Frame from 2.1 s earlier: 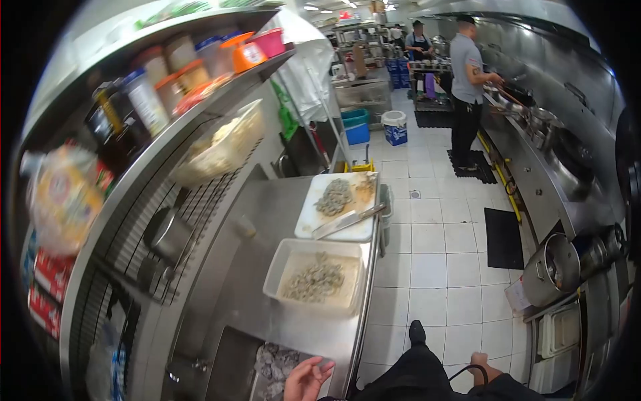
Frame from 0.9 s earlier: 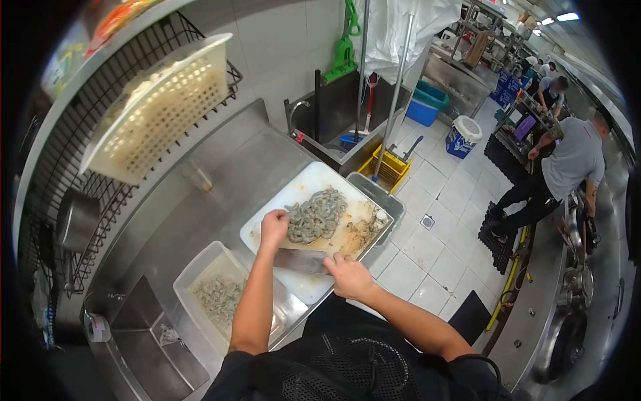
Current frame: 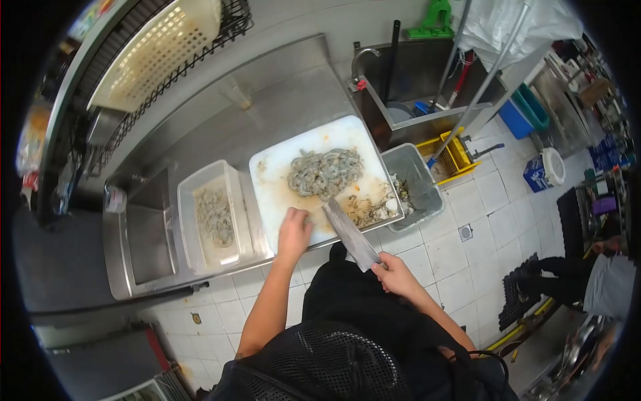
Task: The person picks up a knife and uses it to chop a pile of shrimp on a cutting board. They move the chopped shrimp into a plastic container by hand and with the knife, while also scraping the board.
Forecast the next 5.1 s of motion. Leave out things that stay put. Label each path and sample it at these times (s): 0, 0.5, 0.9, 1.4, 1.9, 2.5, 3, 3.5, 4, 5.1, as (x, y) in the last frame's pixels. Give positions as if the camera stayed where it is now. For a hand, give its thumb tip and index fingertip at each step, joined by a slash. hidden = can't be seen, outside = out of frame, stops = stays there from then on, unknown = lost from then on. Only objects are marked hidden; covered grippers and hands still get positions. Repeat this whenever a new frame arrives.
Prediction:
steel cleaver with dark handle: (355, 239) (355, 244) (348, 248) (338, 244) (336, 244) (357, 265) (362, 250) (359, 254) (353, 257) (360, 261)
raw gray shrimp: (304, 215) (307, 220) (311, 220) (310, 218) (310, 223) (314, 222) (326, 218) (327, 218) (326, 222) (325, 223)
left hand: (304, 222)/(302, 212) (307, 221)/(309, 218) (308, 224)/(308, 220) (306, 223)/(307, 219) (306, 224)/(309, 219) (305, 226)/(307, 219) (324, 224)/(324, 220) (326, 222)/(325, 219) (322, 224)/(321, 222) (323, 226)/(328, 215)
right hand: (372, 265)/(376, 268) (372, 261)/(374, 262) (365, 258)/(365, 262) (362, 257)/(361, 260) (353, 256)/(350, 257) (379, 274)/(376, 276) (376, 271)/(379, 273) (375, 275)/(379, 277) stops

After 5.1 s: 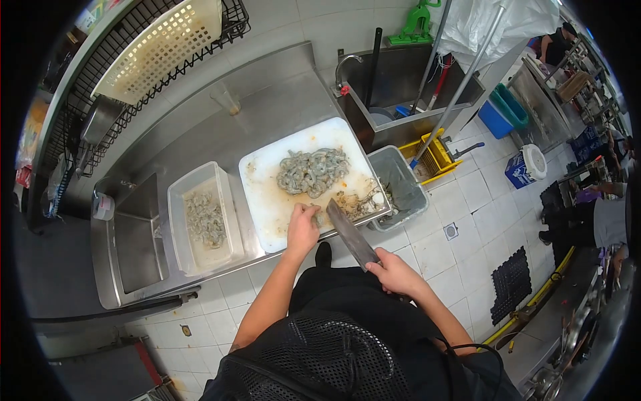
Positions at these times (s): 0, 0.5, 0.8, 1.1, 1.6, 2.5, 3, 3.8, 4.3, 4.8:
steel cleaver with dark handle: (355, 239) (364, 229) (357, 232) (357, 233) (349, 236) (349, 245) (372, 239) (358, 236) (352, 240) (355, 236)
raw gray shrimp: (316, 218) (229, 214) hidden hidden hidden hidden hidden hidden hidden hidden
raw gray shrimp: hidden hidden hidden (289, 175) (313, 216) (315, 219) (317, 219) (317, 217) (311, 221) (283, 210)
left hand: (313, 220)/(318, 210) (236, 212)/(232, 210) (269, 190)/(261, 181) (294, 180)/(293, 173) (312, 219)/(314, 217) (310, 223)/(312, 217) (312, 224)/(316, 215) (316, 221)/(315, 218) (311, 224)/(308, 220) (283, 213)/(280, 207)
right hand: (368, 264)/(374, 265) (376, 260)/(384, 260) (370, 261)/(379, 260) (370, 261)/(379, 259) (364, 260)/(366, 261) (367, 264)/(363, 266) (388, 263)/(385, 264) (373, 263)/(371, 262) stops

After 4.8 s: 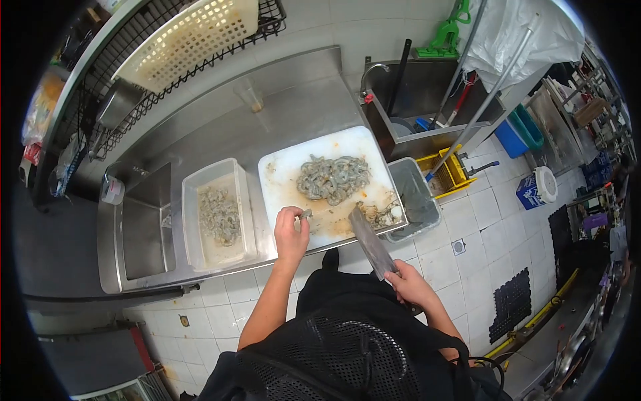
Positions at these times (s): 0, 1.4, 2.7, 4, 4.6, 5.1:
left hand: (304, 218)/(302, 213) (254, 214)/(252, 210) (334, 220)/(334, 217) (334, 223)/(340, 218) (333, 225)/(335, 222) (332, 225)/(332, 222)

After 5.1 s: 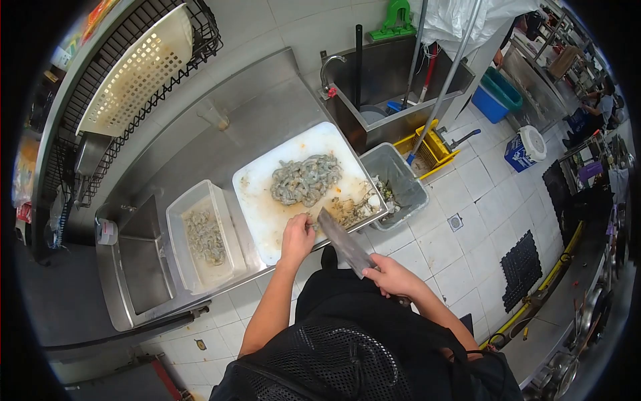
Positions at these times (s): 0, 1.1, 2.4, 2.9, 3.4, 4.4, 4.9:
steel cleaver with dark handle: (348, 247) (359, 237) (346, 239) (340, 237) (349, 256) (342, 241) (349, 242)
left hand: (310, 227)/(309, 224) (223, 230)/(222, 229) (308, 223)/(309, 220) (306, 225)/(308, 221) (307, 228)/(309, 221) (308, 224)/(306, 214) (309, 226)/(304, 216)
right hand: (365, 270)/(367, 269) (373, 265)/(380, 263) (362, 261)/(363, 264) (357, 254)/(355, 256) (370, 274)/(364, 274) (357, 264)/(361, 263) (361, 269)/(365, 266)

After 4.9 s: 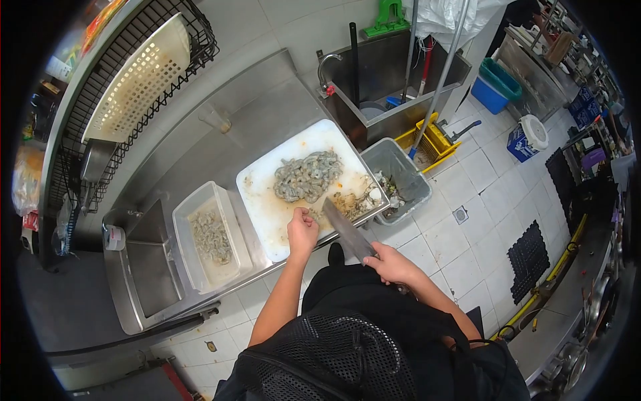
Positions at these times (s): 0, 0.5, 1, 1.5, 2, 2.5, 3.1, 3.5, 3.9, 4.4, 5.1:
steel cleaver with dark handle: (351, 235) (357, 227) (347, 234) (344, 231) (353, 226) (354, 227) (360, 230) (377, 243) (359, 227) (339, 236) (333, 233)
raw gray shrimp: hidden hidden hidden hidden hidden hidden hidden (299, 179) (303, 223) stops
left hand: (312, 222)/(307, 212) (308, 222)/(304, 213) (306, 218)/(310, 214) (306, 222)/(309, 219) (303, 224)/(306, 221) (216, 239)/(213, 232) (297, 194)/(298, 186) (302, 190)/(305, 184) (304, 224)/(309, 219) (302, 224)/(302, 221) (300, 226)/(303, 221)
right hand: (364, 260)/(368, 258) (370, 256)/(375, 252) (364, 260)/(372, 255) (360, 259)/(369, 254) (367, 256)/(374, 252) (369, 254)/(376, 251) (378, 249)/(382, 257) (395, 255)/(402, 269) (375, 247)/(378, 257) (356, 249)/(358, 252) (348, 247)/(349, 251)

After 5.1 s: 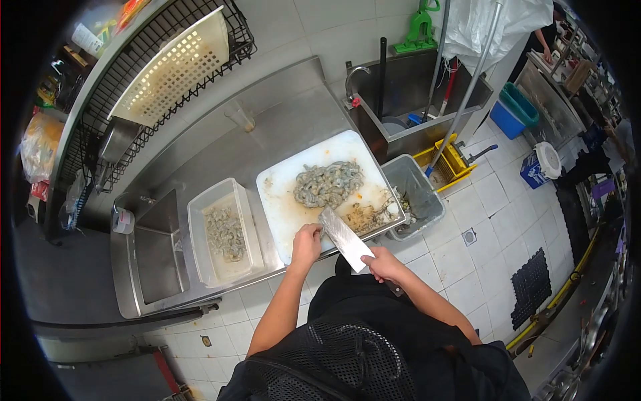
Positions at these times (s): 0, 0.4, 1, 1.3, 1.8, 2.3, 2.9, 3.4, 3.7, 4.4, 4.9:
steel cleaver with dark handle: (350, 242) (356, 254) (372, 245) (365, 252) (363, 249) (358, 249) (372, 237) (369, 234) (355, 251) (357, 246) (359, 245)
raw gray shrimp: (320, 232) (323, 231) (325, 227) (322, 235) (314, 241) (313, 242) (308, 228) (316, 234) (315, 237) (318, 234) (318, 247)
left hand: (317, 232)/(320, 228) (318, 232)/(321, 228) (321, 234)/(326, 228) (320, 239)/(321, 235) (315, 245)/(313, 239) (314, 245)/(311, 239) (311, 231)/(307, 227) (314, 239)/(319, 233) (314, 240)/(315, 237) (318, 237)/(319, 235) (322, 244)/(321, 241)
right hand: (362, 257)/(363, 261) (371, 269)/(373, 274) (386, 266)/(385, 268) (382, 272)/(387, 271) (381, 270)/(387, 267) (381, 269)/(385, 264) (392, 265)/(398, 260) (389, 258)/(394, 254) (378, 269)/(382, 265) (380, 266)/(385, 262) (382, 264)/(385, 260)

